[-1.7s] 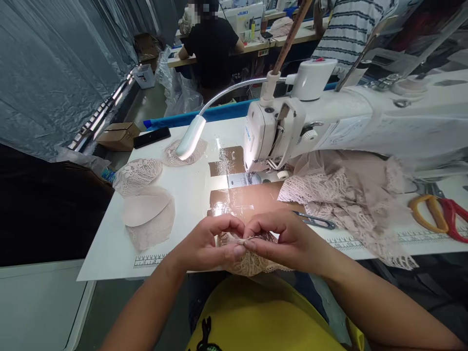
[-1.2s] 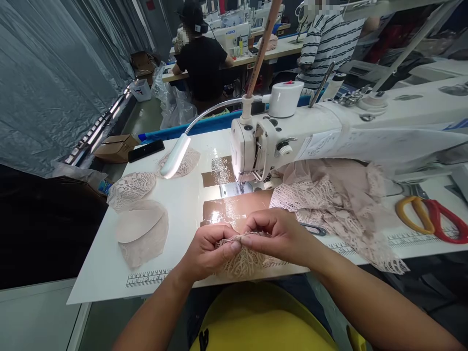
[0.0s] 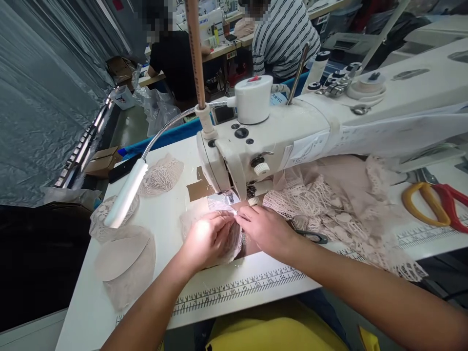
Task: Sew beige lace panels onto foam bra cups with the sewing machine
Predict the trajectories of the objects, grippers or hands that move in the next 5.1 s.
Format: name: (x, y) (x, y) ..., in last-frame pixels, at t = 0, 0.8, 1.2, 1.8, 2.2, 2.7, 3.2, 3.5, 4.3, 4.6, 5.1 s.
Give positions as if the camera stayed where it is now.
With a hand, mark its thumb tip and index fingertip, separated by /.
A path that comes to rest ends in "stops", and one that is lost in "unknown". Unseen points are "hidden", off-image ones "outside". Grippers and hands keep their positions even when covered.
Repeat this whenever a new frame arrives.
beige lace-covered foam bra cup: (211, 231) (208, 212) (205, 211) (218, 254) (227, 248) (218, 241) (200, 233) (199, 235) (200, 230) stops
left hand: (233, 225)/(239, 226) (229, 210)/(233, 203) (223, 210)/(226, 198) (219, 239)/(227, 224) (232, 232)/(234, 211) (223, 227)/(232, 204) (226, 231)/(225, 235) (219, 230)/(221, 235) (225, 242)/(236, 235) (227, 242)/(238, 236) (219, 239)/(234, 223)
right hand: (246, 221)/(238, 220) (245, 213)/(236, 209) (250, 214)/(236, 211) (247, 220)/(235, 219) (249, 219)/(240, 217) (245, 220)/(239, 219) (249, 217)/(241, 219) (250, 230)/(242, 230) (258, 244)/(241, 241) (256, 237)/(241, 233) (261, 240)/(244, 236)

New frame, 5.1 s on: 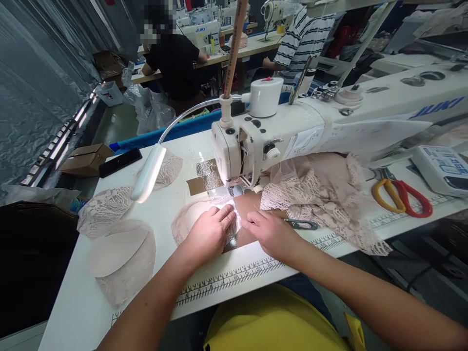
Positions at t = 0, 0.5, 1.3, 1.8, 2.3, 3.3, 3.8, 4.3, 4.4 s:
beige lace-covered foam bra cup: (203, 221) (204, 220) (201, 204) (198, 197) (197, 194) (197, 195) (216, 224) (219, 228) (219, 227)
left hand: (222, 229)/(235, 214) (223, 225)/(235, 211) (222, 211)/(235, 203) (221, 203)/(231, 197) (220, 202)/(229, 194) (219, 201)/(230, 193) (222, 207)/(222, 203) (225, 215)/(230, 208) (224, 214)/(230, 207)
right hand: (260, 228)/(244, 226) (260, 228)/(245, 227) (248, 210)/(239, 210) (248, 206)/(234, 201) (247, 204)/(234, 202) (246, 204)/(234, 201) (248, 201)/(238, 200) (248, 204)/(236, 203) (247, 205)/(236, 206)

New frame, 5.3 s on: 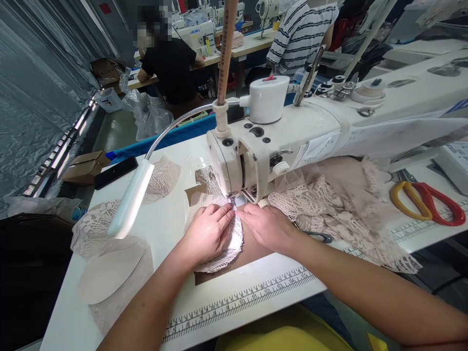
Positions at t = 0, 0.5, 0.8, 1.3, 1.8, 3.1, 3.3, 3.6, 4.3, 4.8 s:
beige lace-covered foam bra cup: (216, 234) (211, 222) (210, 218) (207, 215) (207, 211) (202, 210) (202, 210) (201, 210) (197, 206) (187, 202)
left hand: (229, 226)/(235, 212) (225, 223)/(235, 210) (229, 223)/(238, 211) (230, 223)/(233, 210) (230, 230)/(238, 217) (231, 226)/(234, 210) (232, 227)/(235, 215) (233, 225)/(237, 219) (228, 216)/(230, 203) (217, 207)/(217, 197)

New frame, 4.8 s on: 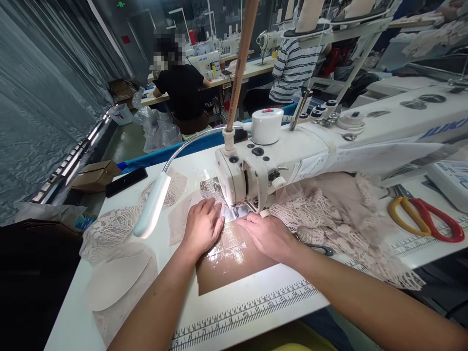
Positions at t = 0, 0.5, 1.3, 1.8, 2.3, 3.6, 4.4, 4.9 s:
beige lace-covered foam bra cup: (193, 212) (186, 214) (185, 218) stops
foam bra cup with beige lace and mesh: (121, 284) (121, 284) (121, 284) (178, 273) (223, 265) (232, 264) (230, 259) (223, 250)
left hand: (222, 217)/(221, 207) (211, 216)/(213, 204) (169, 242)/(172, 228) unknown

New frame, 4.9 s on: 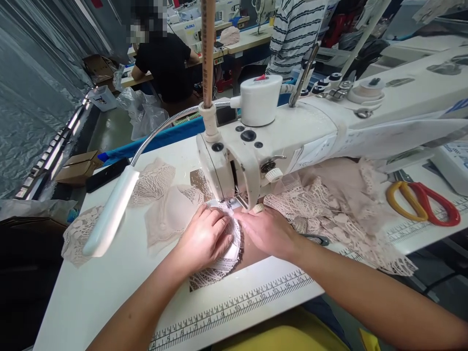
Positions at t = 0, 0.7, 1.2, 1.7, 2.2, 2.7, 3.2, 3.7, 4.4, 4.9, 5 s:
foam bra cup with beige lace and mesh: (215, 244) (212, 240) (212, 241) (212, 240) (212, 235) (207, 228) (204, 222) (203, 220) (205, 217) stops
left hand: (229, 235)/(232, 223) (223, 228)/(228, 217) (225, 231)/(236, 222) (226, 228)/(234, 217) (223, 225)/(232, 216) (224, 223)/(228, 210) (217, 234)/(222, 212) (211, 220)/(203, 234) (226, 231)/(232, 218) (229, 229)/(232, 214) (229, 230)/(232, 214)
right hand: (245, 220)/(235, 219) (244, 220)/(233, 218) (243, 220)/(233, 219) (245, 219)/(235, 218) (243, 219)/(234, 218) (242, 219)/(231, 215) (243, 225)/(232, 225) (245, 227)/(233, 229) (247, 226)/(236, 227) (245, 224)/(235, 223) (245, 225)/(235, 223)

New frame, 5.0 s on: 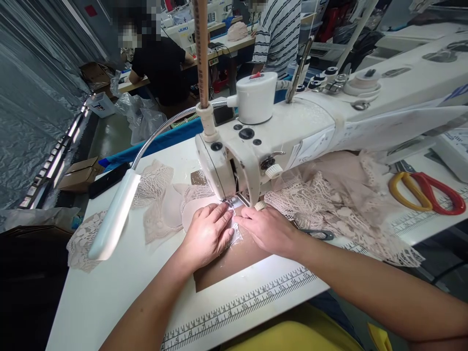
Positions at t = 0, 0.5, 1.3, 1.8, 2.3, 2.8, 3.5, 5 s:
foam bra cup with beige lace and mesh: (207, 215) (206, 214) (205, 213) (205, 213) (206, 213) (203, 210) (197, 207) (228, 220)
left hand: (232, 229)/(234, 213) (230, 229)/(235, 214) (229, 240)/(237, 231) (229, 245)/(239, 237) (229, 226)/(234, 216) (226, 225)/(234, 214) (220, 218)/(228, 209) unknown
right hand: (248, 223)/(238, 222) (249, 225)/(239, 225) (247, 242)/(238, 240) (249, 233)/(238, 233) (248, 234)/(243, 235) (250, 222)/(241, 221) (247, 219)/(236, 216) (243, 230)/(239, 226)

